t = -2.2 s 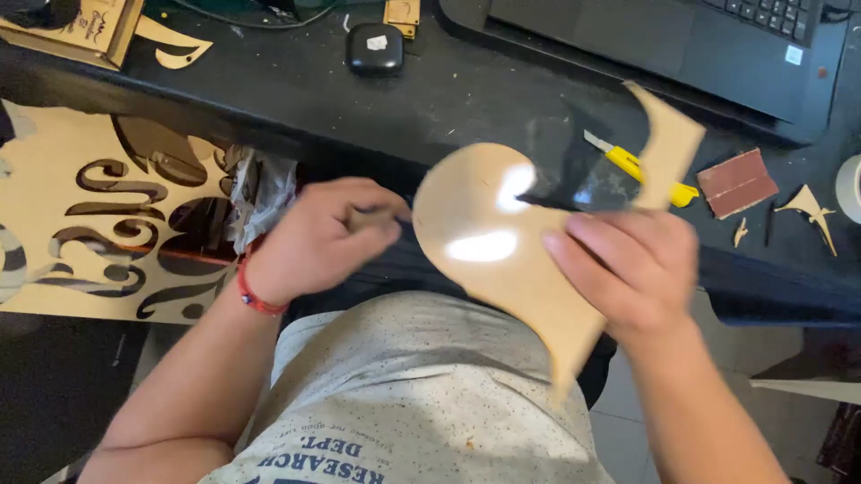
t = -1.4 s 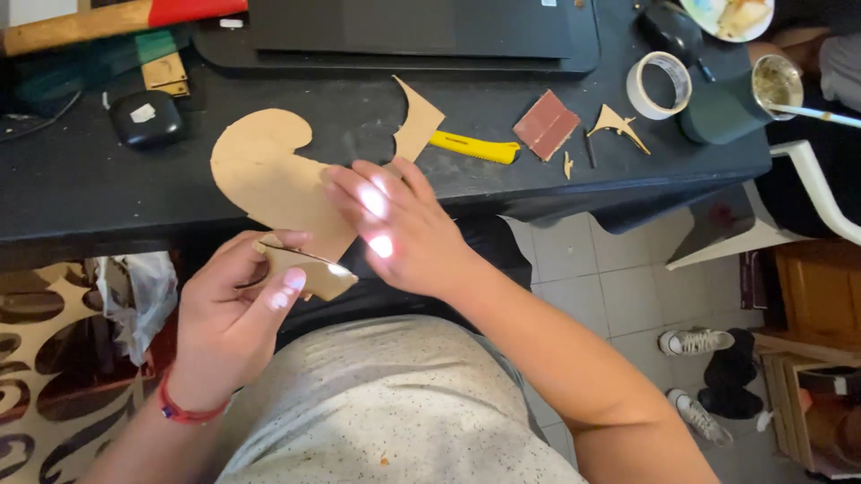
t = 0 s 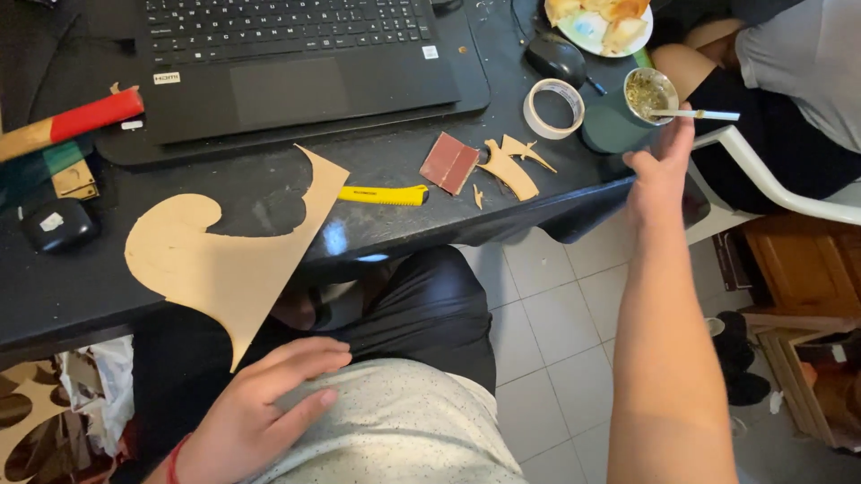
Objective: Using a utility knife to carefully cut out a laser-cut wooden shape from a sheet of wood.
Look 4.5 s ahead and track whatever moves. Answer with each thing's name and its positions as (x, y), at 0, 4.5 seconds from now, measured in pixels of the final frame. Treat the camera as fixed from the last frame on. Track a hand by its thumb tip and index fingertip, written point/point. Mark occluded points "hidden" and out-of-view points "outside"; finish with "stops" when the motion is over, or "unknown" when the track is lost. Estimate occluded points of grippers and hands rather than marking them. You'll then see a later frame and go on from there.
large curved laser-cut wooden piece: (235, 269) (156, 284)
left hand: (332, 393)/(350, 360) (123, 316)/(159, 306)

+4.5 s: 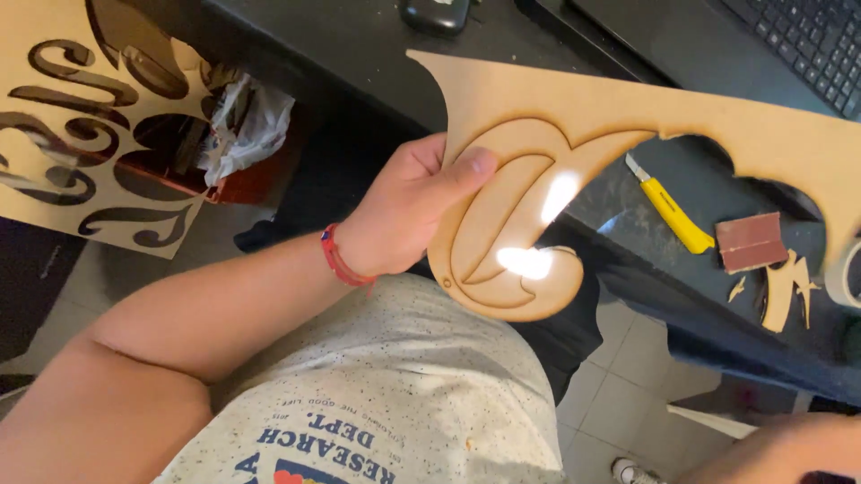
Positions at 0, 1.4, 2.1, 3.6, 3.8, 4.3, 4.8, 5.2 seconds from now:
large curved laser-cut wooden piece: (565, 155) (541, 169) (561, 186) (555, 212) (555, 217) (544, 198) (502, 395) (539, 323)
yellow utility knife: (671, 211) (636, 282) (614, 309) (583, 311) (577, 311) (594, 319) (635, 331) (718, 350)
left hand: (501, 152)/(510, 163) (537, 249)/(545, 209) (522, 299)/(532, 263) (507, 307)/(519, 275) (504, 310)/(518, 276) (502, 298)/(513, 274) (518, 283)/(539, 278) (527, 192)/(568, 192)

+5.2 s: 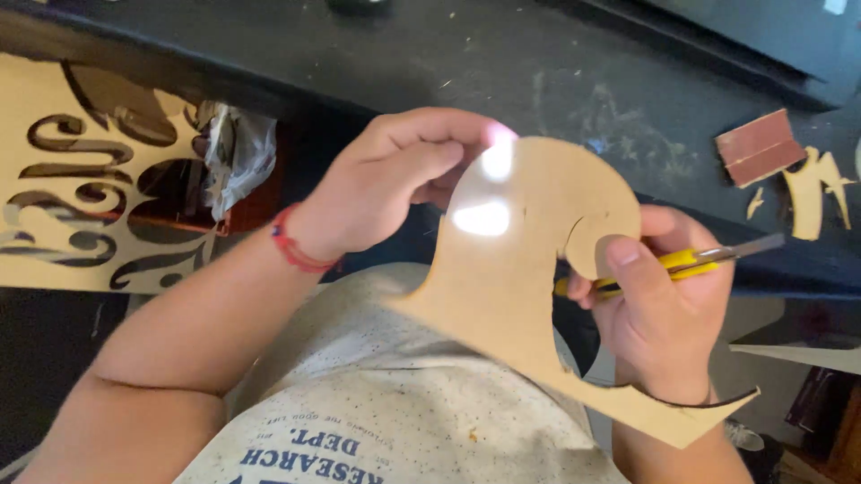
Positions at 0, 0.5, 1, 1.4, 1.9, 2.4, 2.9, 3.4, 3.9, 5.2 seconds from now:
large curved laser-cut wooden piece: (511, 282) (503, 299) (502, 302) (483, 281) (482, 228) (478, 199) (481, 193) stops
yellow utility knife: (666, 266) (649, 297) (654, 290) (659, 235) (813, 375) (668, 125) (594, 108) (582, 100) (594, 113) (592, 111)
left hand: (463, 152)/(511, 142) (526, 242)/(499, 212) (518, 260)/(514, 253) (488, 234)/(492, 241) (476, 209)/(464, 221) (471, 171)/(466, 195) (477, 172)/(441, 194) (476, 170)/(448, 196) (475, 172)/(440, 194) (475, 170)/(440, 191)
right hand: (610, 242)/(602, 235) (587, 274)/(575, 272) (611, 284)/(593, 273) (689, 217)/(670, 190) (749, 290)/(736, 284) (665, 144)/(641, 158) (539, 124)/(540, 109) (515, 113)/(525, 109) (523, 122)/(530, 127) (525, 121)/(530, 122)

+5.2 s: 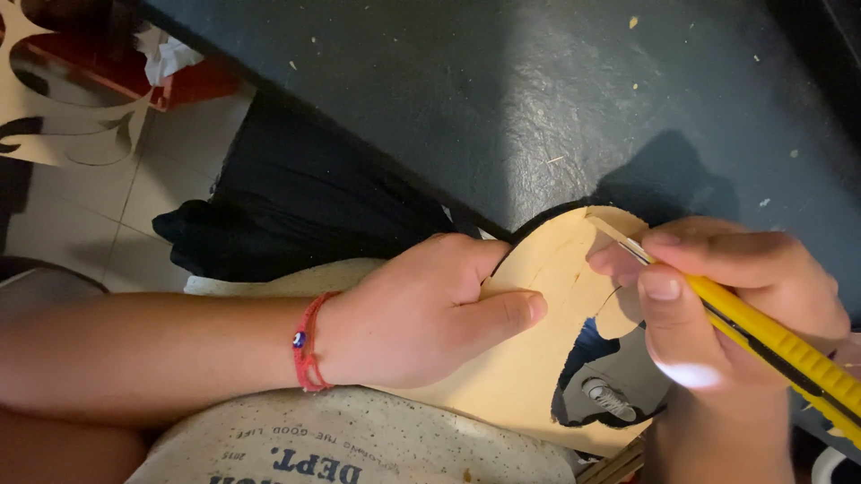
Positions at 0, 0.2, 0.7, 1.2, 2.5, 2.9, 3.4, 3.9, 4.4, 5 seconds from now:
large curved laser-cut wooden piece: (531, 347) (531, 347) (531, 348) (529, 348) (533, 344) (532, 344) (531, 343) (492, 361) (261, 263) (465, 301)
yellow utility knife: (764, 331) (764, 331) (761, 338) (761, 345) (788, 364) (773, 365) (807, 371) (848, 352) (586, 310) outside
left hand: (538, 302)/(476, 314) (537, 301)/(473, 314) (537, 300)/(480, 317) (535, 301)/(482, 315) (543, 302)/(479, 314) (544, 301)/(482, 313) (543, 302)/(478, 314) (477, 339)/(483, 333) (210, 247)/(239, 184) (477, 296)/(494, 273)
right hand: (646, 267)/(646, 248) (646, 269)/(645, 248) (640, 258)/(652, 248) (637, 259)/(636, 249) (664, 273)/(681, 266) (652, 265)/(664, 263) (688, 284)/(702, 268) (764, 244)/(758, 227) (600, 239)/(588, 231) outside

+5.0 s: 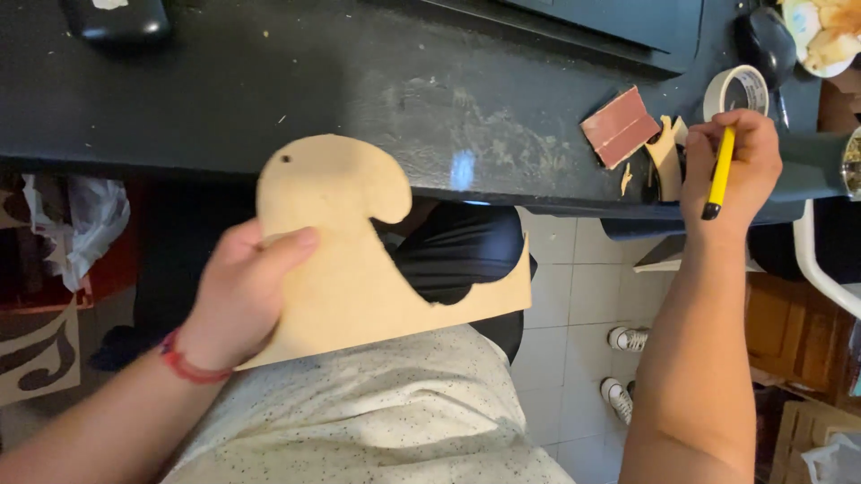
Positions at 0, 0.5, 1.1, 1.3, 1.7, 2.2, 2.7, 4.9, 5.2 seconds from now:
large curved laser-cut wooden piece: (343, 269) (388, 237) (374, 215) (373, 215) (382, 180) (357, 154) (357, 154) (213, 43) (301, 68)
yellow utility knife: (722, 168) (631, 173) (429, 184) (400, 165) (426, 121) (465, 76) (431, 70) hidden (511, 257)
left hand: (312, 241)/(330, 226) (343, 219)/(356, 222) (307, 183)/(280, 238) (310, 181)/(303, 235) (339, 261)/(370, 278) (308, 266)/(285, 154) (343, 181)/(311, 110) (172, 117)/(199, 101) (265, 165)/(265, 195)

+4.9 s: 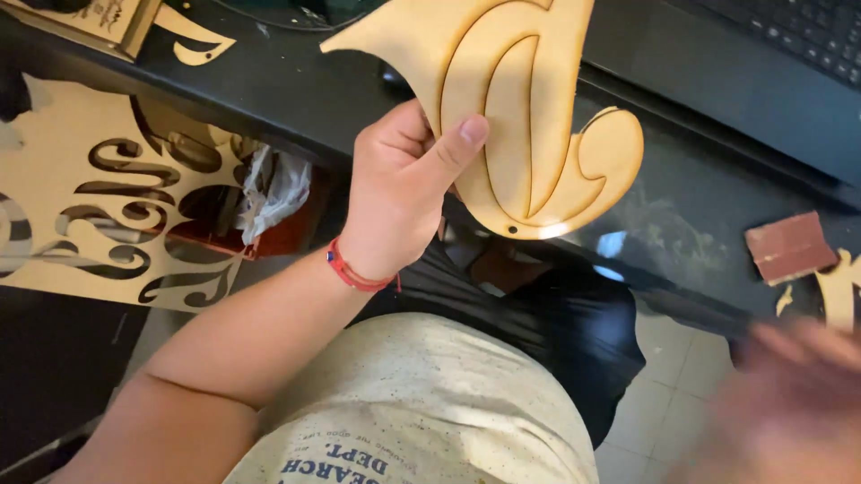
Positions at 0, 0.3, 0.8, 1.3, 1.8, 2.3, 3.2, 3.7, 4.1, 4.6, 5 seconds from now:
large curved laser-cut wooden piece: (511, 87) (547, 115) (584, 258) (529, 228) (543, 210) stops
yellow utility knife: hidden (670, 309) (698, 247) (656, 180) (617, 119) (612, 130) (612, 141) (606, 168) (610, 173) (608, 181) (609, 190)
left hand: (474, 125)/(483, 120) (522, 168)/(500, 192) (480, 234)/(520, 202) (489, 200)/(508, 197) (503, 184)/(506, 178) (501, 175)/(506, 178) (498, 174)/(505, 179) (497, 174)/(500, 187) (494, 171)/(499, 185) (499, 169)/(499, 181) (494, 167)/(500, 177)
right hand: outside (590, 266)/(631, 238) (650, 220)/(680, 199) (812, 278)/(777, 260) (559, 117)/(562, 116) (566, 140)/(570, 131) (564, 147)/(573, 138) (554, 163)/(554, 153) (556, 163)/(556, 159) (561, 172)/(561, 159) (563, 175)/(563, 167)

